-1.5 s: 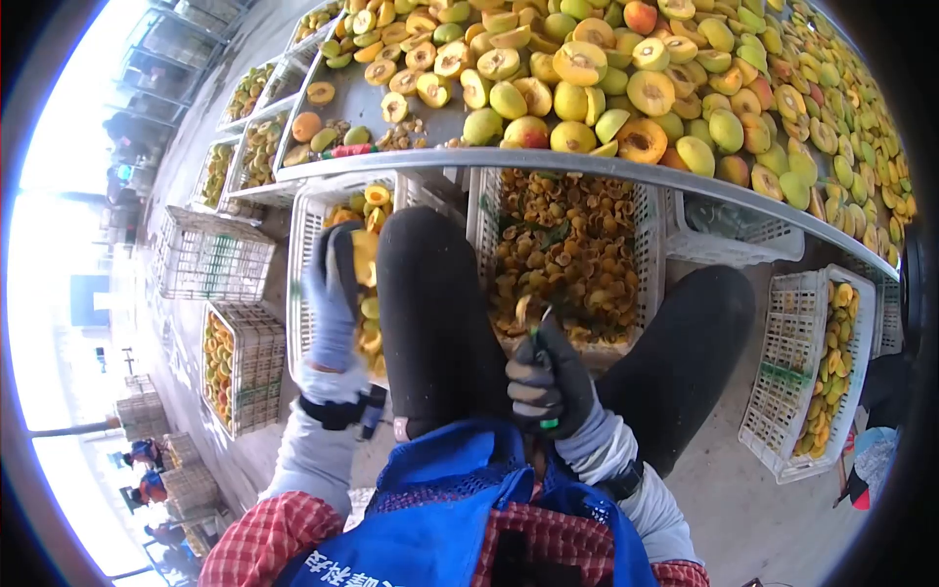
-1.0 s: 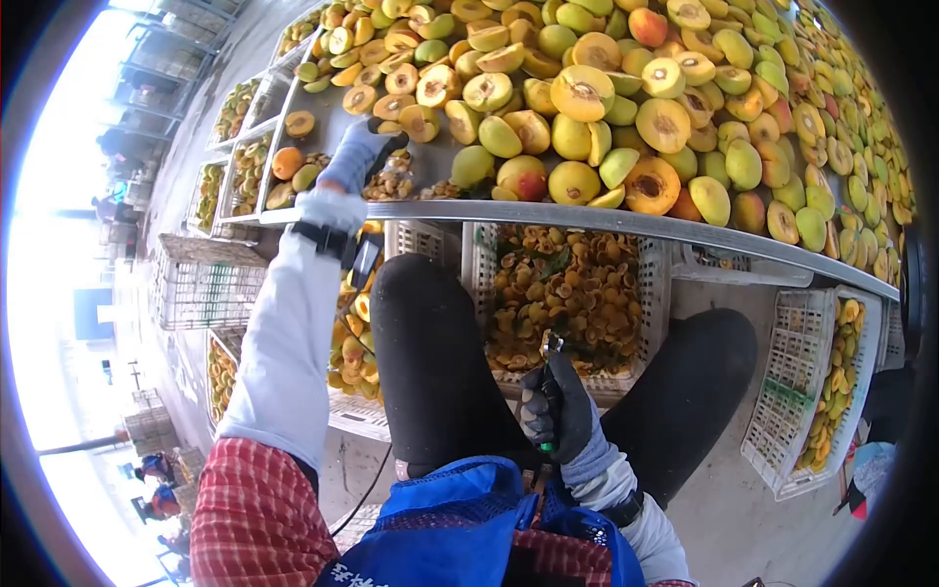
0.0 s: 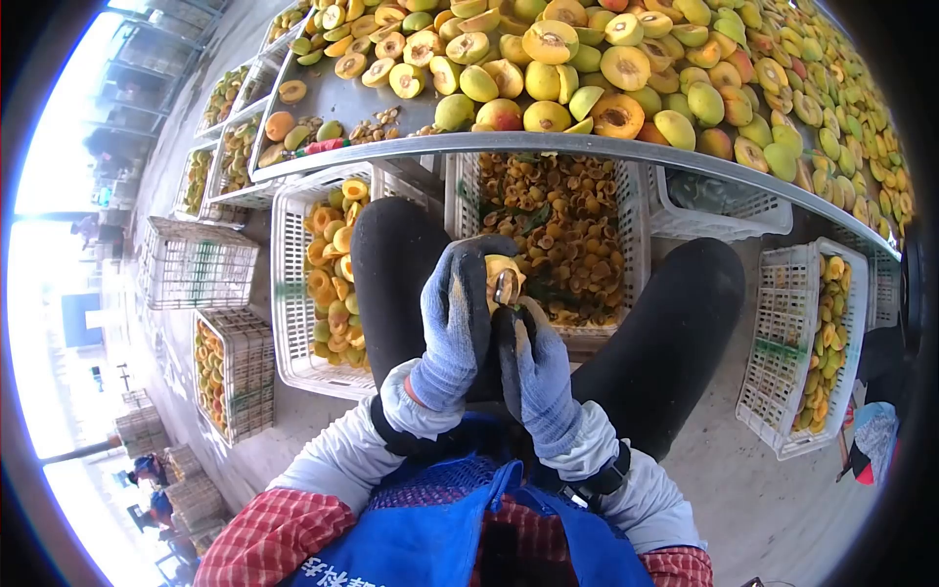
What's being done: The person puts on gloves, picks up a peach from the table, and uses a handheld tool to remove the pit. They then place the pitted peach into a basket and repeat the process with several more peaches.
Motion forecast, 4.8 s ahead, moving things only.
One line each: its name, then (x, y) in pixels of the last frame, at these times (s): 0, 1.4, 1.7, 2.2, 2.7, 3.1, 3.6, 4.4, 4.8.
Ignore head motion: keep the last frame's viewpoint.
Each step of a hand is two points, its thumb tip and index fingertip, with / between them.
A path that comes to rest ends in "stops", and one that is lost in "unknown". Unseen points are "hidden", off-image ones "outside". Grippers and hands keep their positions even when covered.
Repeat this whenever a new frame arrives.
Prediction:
green-handled metal pitting tool: (509, 311) (514, 313) (546, 269) (506, 276) (513, 314) (528, 347) (537, 345) (568, 250) (548, 261)
green-skinned peach half: (455, 113) (455, 113) (461, 107) (494, 241) (507, 277) (533, 297) (452, 266) hidden hidden
yellow-green peach half: (478, 84) (478, 84) (478, 84) (478, 84) (478, 84) (478, 84) (478, 84) (479, 118) (512, 272)
left hand: (475, 263)/(499, 248) (447, 113)/(420, 100) (476, 125)/(457, 97) (472, 245)/(495, 214) (501, 255)/(512, 245) (529, 264)/(551, 270) (429, 237)/(468, 238) (490, 124)/(480, 93) (498, 234)/(513, 231)
right hand: (507, 329)/(512, 302) (521, 292)/(498, 325) (562, 256)/(532, 283) (510, 280)/(503, 292) (513, 322)/(515, 313) (540, 319)/(518, 370) (551, 307)/(523, 363) (567, 251)/(541, 273) (527, 275)/(528, 281)

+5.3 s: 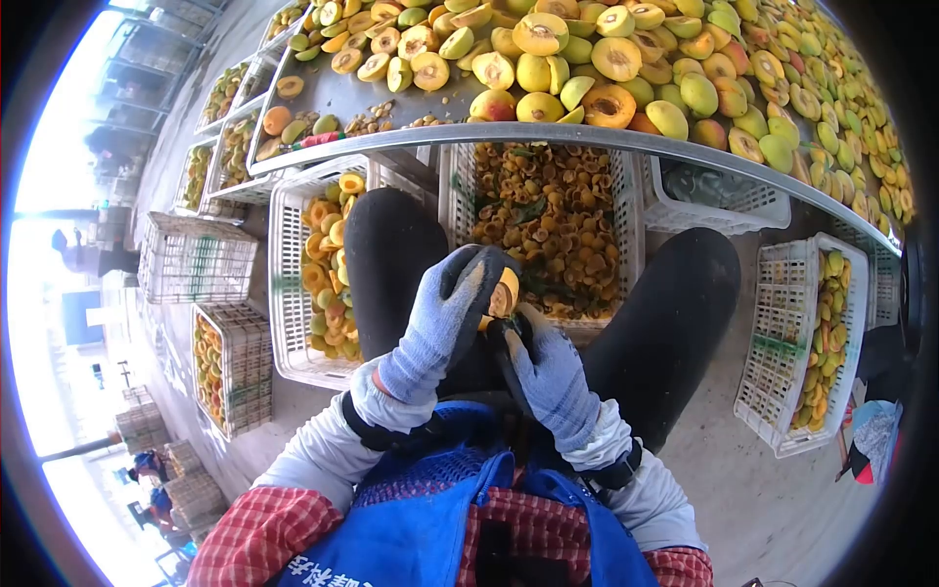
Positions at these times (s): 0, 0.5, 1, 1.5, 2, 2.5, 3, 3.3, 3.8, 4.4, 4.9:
green-handled metal pitting tool: (511, 321) (516, 340) (499, 349) (532, 358) (515, 335) (524, 276) (503, 284) (504, 299) (509, 311) (516, 325) (525, 286)
yellow-green peach half: (499, 293) (524, 309) (497, 328) (450, 298) hidden hidden hidden hidden hidden hidden hidden
yellow peach half: (428, 70) (428, 70) (428, 70) (428, 70) (428, 70) (471, 108) (488, 252) (494, 268) (516, 291) (374, 252) hidden
yellow peach half: (399, 73) (399, 73) (399, 73) (399, 73) (399, 73) (399, 73) (399, 73) (399, 73) (399, 73) (399, 73) (414, 59)
left hand: (491, 274)/(496, 253) (519, 283)/(525, 267) (503, 300)/(522, 296) (425, 264)/(455, 260) (394, 96)/(380, 85) (477, 118)/(462, 86) (475, 220)/(491, 225) (473, 245)/(489, 241) (511, 277)/(510, 258) (363, 231)/(368, 222) (432, 64)/(417, 47)
right hand: (505, 333)/(515, 313) (507, 339)/(487, 368) (512, 344)/(494, 394) (544, 331)/(517, 387) (529, 307)/(499, 351) (543, 264)/(496, 295) (502, 294)/(501, 283) (507, 311)/(512, 295) (507, 327)/(490, 361) (533, 303)/(513, 344) (535, 266)/(509, 298)

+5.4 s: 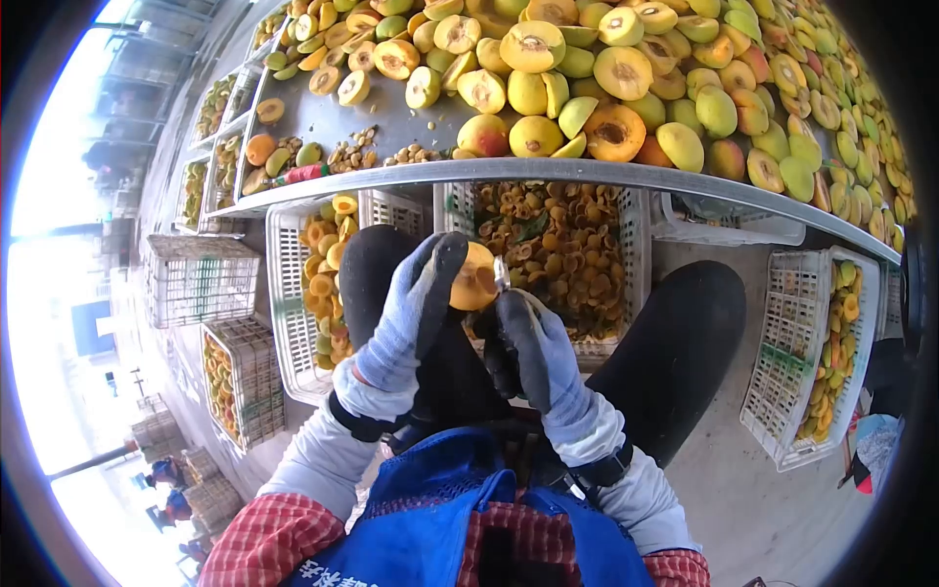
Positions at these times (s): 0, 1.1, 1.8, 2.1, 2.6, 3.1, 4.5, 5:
green-handled metal pitting tool: (502, 289) (505, 374) (501, 412) (505, 416) (508, 365) (534, 302) (499, 377) (506, 377)
yellow peach half: (469, 276) (503, 345) (512, 358) (505, 359) hidden hidden hidden hidden
left hand: (462, 249)/(476, 246) (482, 345)/(492, 319) (502, 358)/(516, 335) (496, 341)/(527, 348) (298, 259)/(287, 248) outside (473, 325)/(491, 314) (483, 339)/(491, 318)
right hand: (508, 295)/(488, 317) (501, 396)/(498, 370) (515, 395)/(483, 437) (525, 385)/(509, 441) (520, 342)/(496, 377) (541, 288)/(513, 319) (497, 392)/(506, 372) (500, 393)/(504, 366)

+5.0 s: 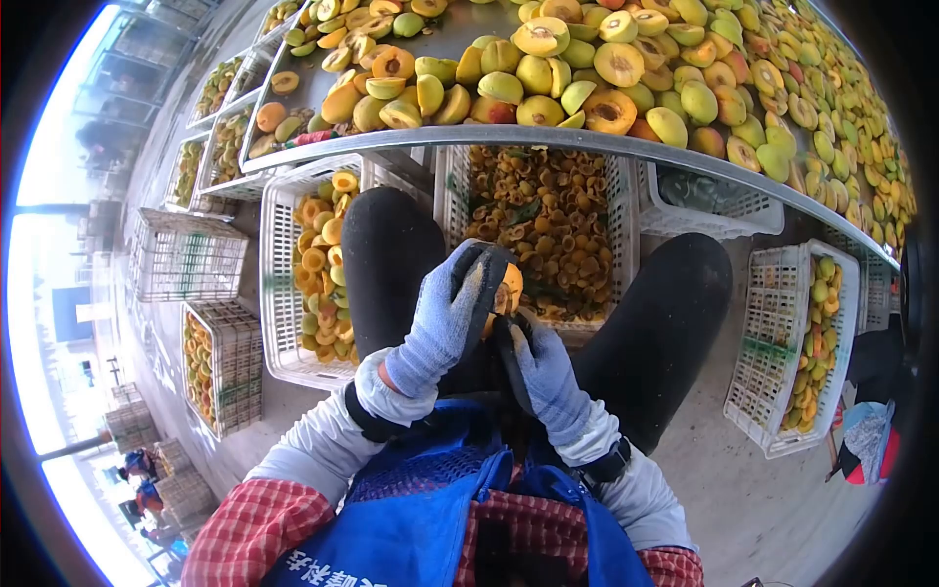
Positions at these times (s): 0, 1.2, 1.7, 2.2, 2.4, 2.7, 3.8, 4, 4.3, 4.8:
green-handled metal pitting tool: (511, 318) (517, 322) (516, 320) (516, 317) (516, 319) (519, 327) (514, 354) (505, 359) (555, 354) (517, 318)
orange peach half: (503, 293) (505, 289) (506, 285) (504, 285) (507, 287) (511, 295) (519, 309) (512, 311) (473, 308) hidden
left hand: (495, 267)/(501, 254) (519, 278)/(511, 269) (524, 281)/(520, 265) (493, 262)/(506, 249) (504, 267)/(509, 253) (516, 274)/(516, 273) (526, 287)/(542, 290) (523, 293)/(536, 293) (463, 279)/(482, 264) (380, 131)/(356, 113)
right hand: (506, 331)/(508, 310) (514, 336)/(521, 308) (509, 329)/(493, 343) (512, 327)/(522, 311) (512, 329)/(521, 311) (513, 335)/(510, 320) (528, 329)/(520, 377) (520, 335)/(513, 382) (583, 330)/(557, 389) (525, 316)/(496, 338)

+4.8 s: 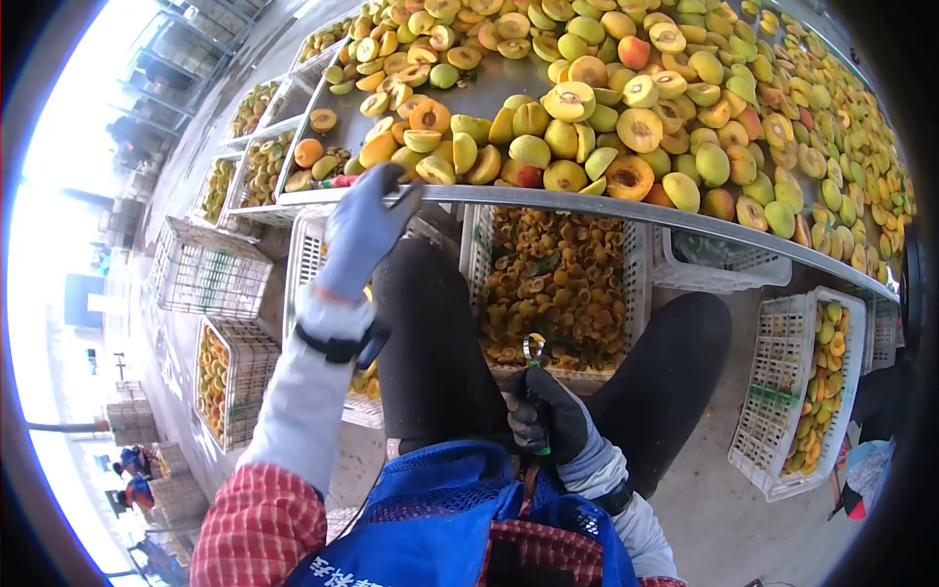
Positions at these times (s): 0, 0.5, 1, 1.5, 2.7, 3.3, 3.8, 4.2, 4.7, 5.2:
green-handled metal pitting tool: (534, 370) (568, 284) (560, 317) (527, 379) (530, 402) (548, 382) (565, 329) (545, 314) (533, 356) (531, 371)
yellow-green peach half: (465, 153) (534, 264) (519, 319) (524, 355) (541, 366) (349, 278) hidden hidden hidden hidden
yellow-green peach half: (436, 170) (436, 170) (436, 170) (436, 170) (436, 170) (436, 170) (456, 164) (534, 289) (529, 322) (530, 350)
left hand: (420, 192)/(398, 171) (517, 292)/(533, 245) (521, 307)/(522, 279) (510, 336)/(523, 319) (552, 355)/(561, 339) (362, 274)/(355, 263) (464, 164)/(454, 144) (538, 278)/(528, 262) (519, 305)/(531, 296) (537, 326)/(553, 326)
right hand: (541, 368)/(514, 387) (583, 282)/(544, 312) (538, 327)/(530, 331) (529, 388)/(531, 374) (551, 384)/(523, 426) (563, 371)/(539, 402) (572, 329)/(540, 343) (544, 328)/(549, 317) (528, 372)/(542, 341) (532, 377)/(516, 395)

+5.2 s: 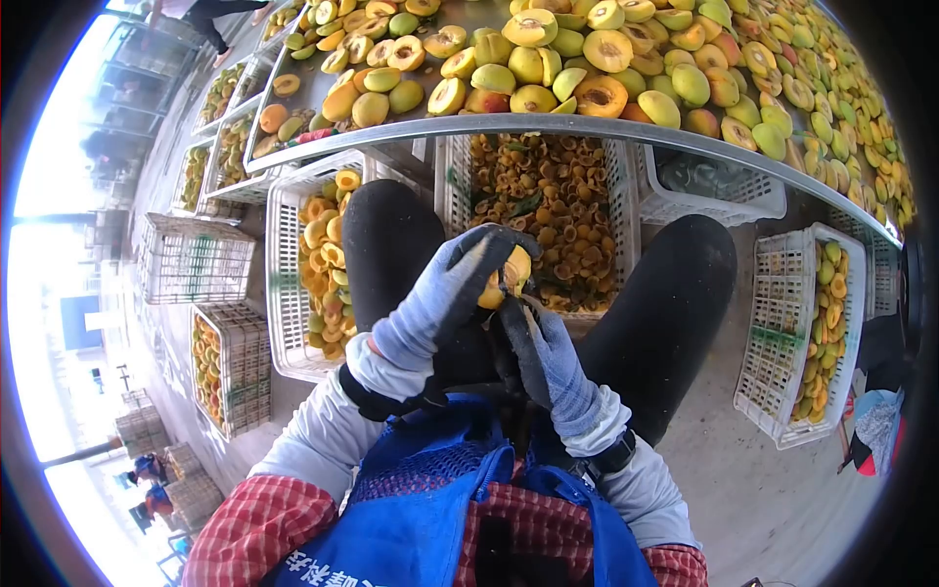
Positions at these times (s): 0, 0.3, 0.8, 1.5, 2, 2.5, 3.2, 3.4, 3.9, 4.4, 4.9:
green-handled metal pitting tool: (508, 298) (506, 323) (499, 330) (522, 309) (548, 261) (514, 261) (509, 275) (512, 289) (513, 305) stops
yellow-green peach half: (506, 276) (507, 280) (496, 278) (308, 205) hidden hidden hidden hidden hidden hidden hidden
orange-fleshed peach half: (370, 109) (370, 109) (370, 109) (370, 109) (378, 86) (496, 229) (492, 247) (492, 268) (503, 271) (506, 290) (503, 280)
left hand: (507, 241)/(528, 245) (515, 259)/(528, 251) (499, 252)/(520, 253) (321, 199)/(312, 191) (386, 91)/(371, 77) (477, 195)/(497, 201) (501, 248)/(498, 228) (472, 243)/(487, 238) (497, 251)/(501, 242) (509, 267)/(508, 268) (499, 259)/(505, 252)
right hand: (509, 304)/(495, 328) (523, 305)/(496, 356) (514, 302)/(495, 348) (539, 294)/(521, 326) (557, 250)/(530, 279) (507, 272)/(516, 250) (511, 287)/(500, 288) (514, 305)/(523, 287) (509, 317)/(515, 301) (510, 324)/(501, 338) (507, 318)/(499, 318)

